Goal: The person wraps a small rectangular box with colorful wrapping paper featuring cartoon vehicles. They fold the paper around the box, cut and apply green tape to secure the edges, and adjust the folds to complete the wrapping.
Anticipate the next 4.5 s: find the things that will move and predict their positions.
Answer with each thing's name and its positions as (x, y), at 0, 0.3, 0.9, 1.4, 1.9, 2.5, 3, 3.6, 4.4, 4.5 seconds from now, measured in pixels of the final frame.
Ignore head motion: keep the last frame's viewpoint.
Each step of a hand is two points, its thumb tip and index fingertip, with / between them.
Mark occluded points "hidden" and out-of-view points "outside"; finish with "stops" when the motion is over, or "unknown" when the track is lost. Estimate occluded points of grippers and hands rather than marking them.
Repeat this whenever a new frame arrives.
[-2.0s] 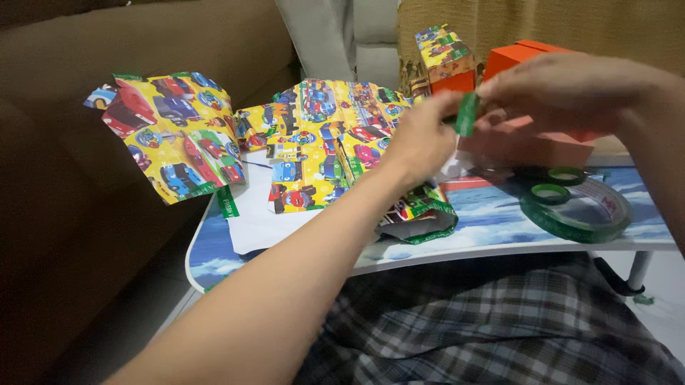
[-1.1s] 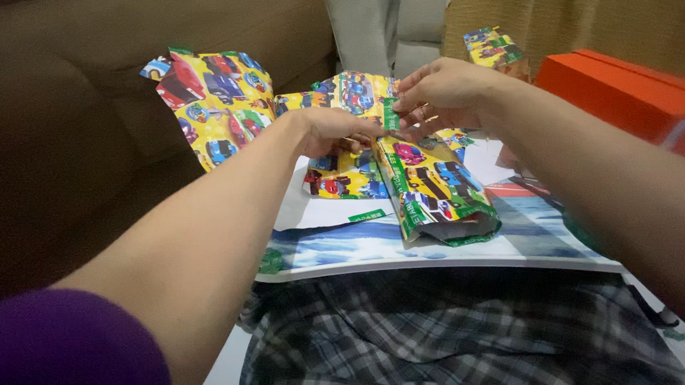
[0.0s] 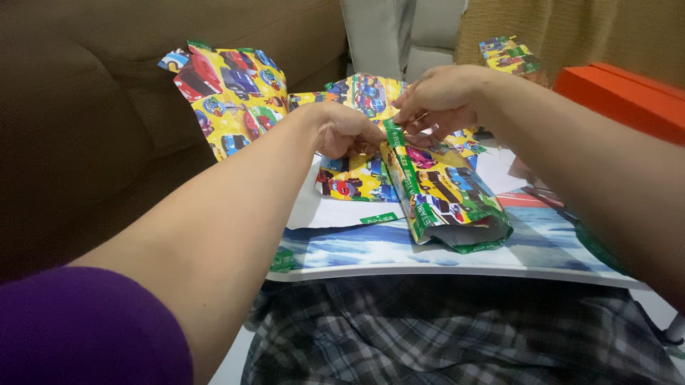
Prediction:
left hand: (386, 136)/(384, 144) (387, 138)/(383, 142) (385, 134)/(380, 143) (389, 138)/(383, 142) (397, 126)/(387, 143) (386, 142)/(384, 141) (386, 134)/(383, 143) (393, 129)/(382, 139) (390, 129)/(385, 138) (389, 133)/(384, 138)
right hand: (397, 117)/(398, 114) (395, 115)/(393, 111) (389, 121)/(396, 124) (392, 132)/(398, 129) (390, 137)/(399, 135) (390, 133)/(404, 134) (391, 143)/(393, 139) (406, 143)/(395, 126) (399, 137)/(401, 134) (397, 129)/(398, 126)

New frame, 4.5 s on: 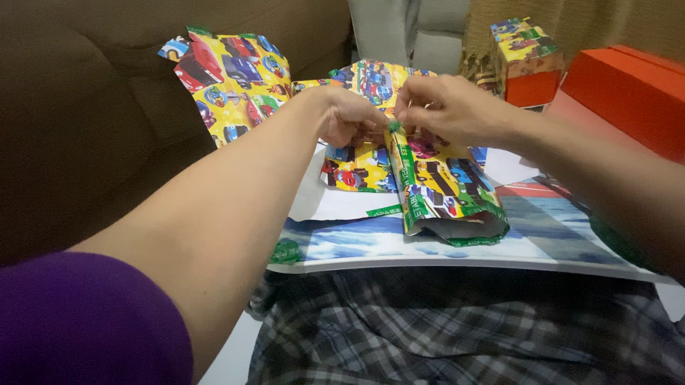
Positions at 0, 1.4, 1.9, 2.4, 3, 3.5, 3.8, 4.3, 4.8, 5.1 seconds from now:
small box wrapped in cartoon vehicle paper: (445, 184) (441, 181) (439, 189) (439, 185) (430, 181) (430, 177) (440, 129) (455, 88) (453, 103) (450, 126)
short strip of green tape: (395, 128) (390, 134) hidden hidden (390, 132) (391, 131) (406, 58) outside hidden hidden
left hand: (394, 125)/(388, 130) (380, 108)/(382, 122) (397, 101)/(399, 110) (420, 120)/(413, 153) (403, 146)/(397, 153) (422, 151)/(411, 136) (428, 90)/(391, 59) (439, 43)/outside (442, 50)/(449, 37) (446, 84)/(455, 65)
right hand: (402, 120)/(403, 117) (410, 124)/(401, 124) (408, 137)/(399, 139) (412, 118)/(414, 131) (413, 123)/(417, 126) (432, 130)/(443, 114) (461, 71)/(479, 52) (492, 29)/(484, 3) (480, 58)/(472, 24) (484, 105)/(469, 80)

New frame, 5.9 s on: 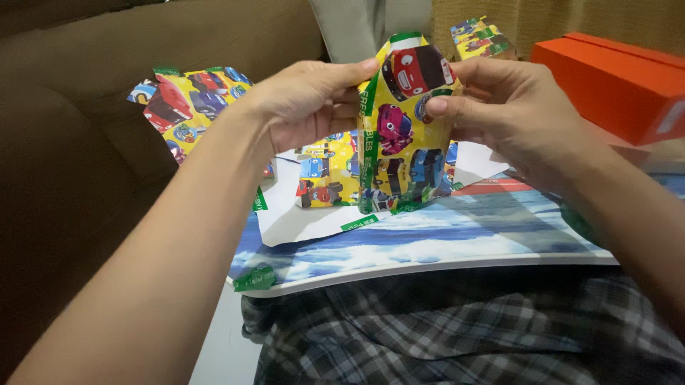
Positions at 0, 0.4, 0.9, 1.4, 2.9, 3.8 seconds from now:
small box wrapped in cartoon vehicle paper: (407, 128) (403, 129) (400, 127) (394, 130) (397, 134) (397, 140)
left hand: (373, 62)/(390, 83) (379, 70)/(387, 78) (377, 62)/(393, 87) (377, 52)/(395, 69) (392, 29)/(397, 62) (371, 64)/(385, 68)
right hand: (434, 108)/(422, 87) (429, 110)/(418, 88) (467, 33)/(433, 47) (427, 59)/(409, 79) (422, 61)/(422, 75) (414, 72)/(409, 83)

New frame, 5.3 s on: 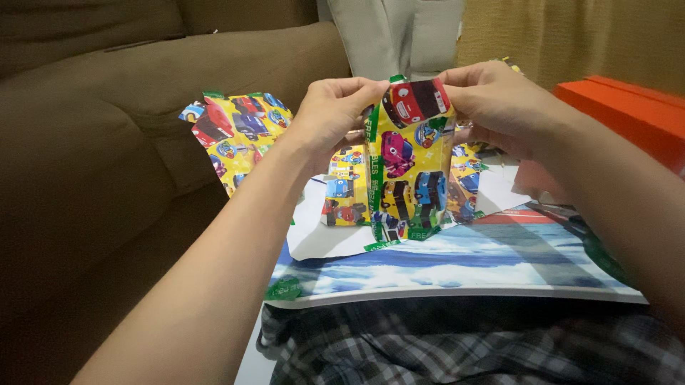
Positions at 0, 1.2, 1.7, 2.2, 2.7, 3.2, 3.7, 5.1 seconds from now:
small box wrapped in cartoon vehicle paper: (410, 160) (400, 162) (405, 165) (406, 168) (405, 170) (409, 170) (431, 131) (410, 136)
left hand: (386, 84)/(391, 100) (352, 95)/(348, 113) (379, 128)/(376, 120) (389, 115)/(387, 124) (381, 120)/(376, 133) (402, 142)/(375, 121) (454, 125)/(431, 54) (438, 62)/(420, 32)
right hand: (426, 90)/(416, 98) (442, 132)/(441, 114) (435, 129)/(425, 119) (433, 115)/(420, 113) (427, 115)/(421, 120) (431, 104)/(428, 113) (454, 53)/(427, 61) (455, 93)/(457, 86)

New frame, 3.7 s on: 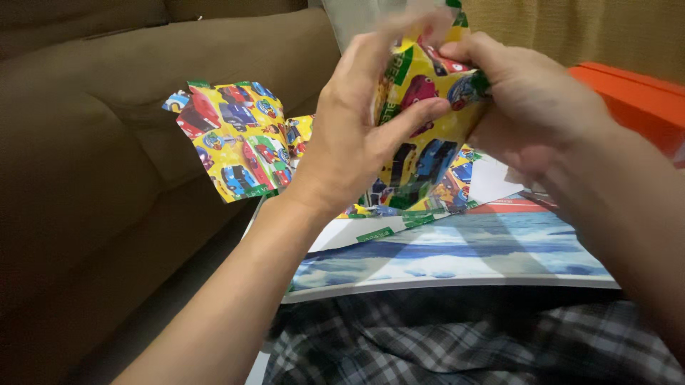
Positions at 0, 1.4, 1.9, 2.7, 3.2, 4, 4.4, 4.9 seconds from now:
small box wrapped in cartoon vehicle paper: (425, 118) (403, 124) (406, 87) (414, 145) stops
left hand: (448, 110)/(425, 36) (431, 46)/(413, 15) (437, 103)/(371, 80) (415, 158)/(407, 128) (414, 167)/(405, 133) (401, 154)/(374, 111) (395, 126)/(382, 104) (414, 125)/(417, 100)
right hand: (448, 37)/(420, 46) (449, 79)/(450, 72) (460, 112)/(432, 125) (442, 170)/(414, 192) (439, 147)/(445, 111) (429, 148)/(427, 122) (437, 138)/(447, 108) (448, 129)/(445, 111)

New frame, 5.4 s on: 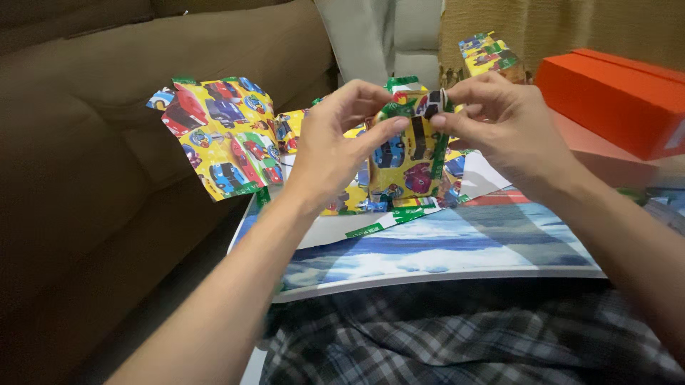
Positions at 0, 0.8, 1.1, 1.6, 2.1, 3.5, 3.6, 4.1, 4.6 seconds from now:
left hand: (406, 125)/(396, 105) (396, 112)/(381, 114) (390, 115)/(385, 127) (393, 118)/(388, 130) (373, 93)/(377, 109) (401, 83)/(403, 95) (405, 89)/(404, 98) (394, 66)/(379, 80) (396, 136)/(373, 114)
right hand: (440, 124)/(432, 113) (433, 102)/(427, 112) (450, 93)/(434, 109) (423, 102)/(421, 113) (426, 103)/(429, 102) (420, 91)/(416, 97) (418, 89)/(417, 99) (437, 86)/(431, 99) (446, 136)/(439, 110)

